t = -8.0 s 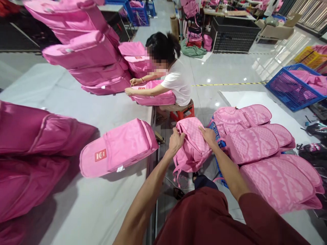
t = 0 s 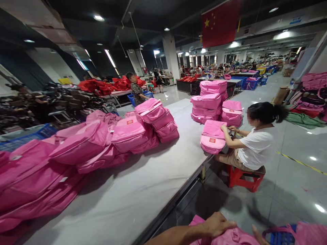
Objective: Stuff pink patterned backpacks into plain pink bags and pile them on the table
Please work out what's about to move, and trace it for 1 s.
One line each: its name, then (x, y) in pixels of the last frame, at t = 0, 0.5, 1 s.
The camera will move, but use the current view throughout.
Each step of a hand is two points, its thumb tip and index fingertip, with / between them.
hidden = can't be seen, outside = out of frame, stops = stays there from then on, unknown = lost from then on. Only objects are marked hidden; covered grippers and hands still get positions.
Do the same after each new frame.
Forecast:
pink backpack with plain lining and checkered outside: (227, 236) outside outside
left hand: (238, 227)/(221, 229) (238, 220)/(222, 224) (225, 196)/(212, 199)

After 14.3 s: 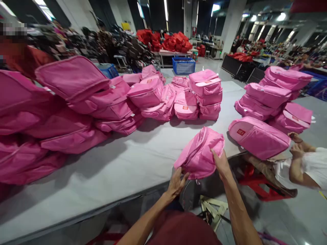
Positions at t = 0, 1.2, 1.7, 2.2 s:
plain pink inside-out backpack: (200, 154) (177, 160) (181, 160) (212, 200)
left hand: (189, 174)/(187, 175) (171, 192)/(166, 195) unknown
right hand: (213, 149)/(215, 145) (186, 146)/(186, 137) (189, 155)/(185, 144) (239, 223)/(239, 211)

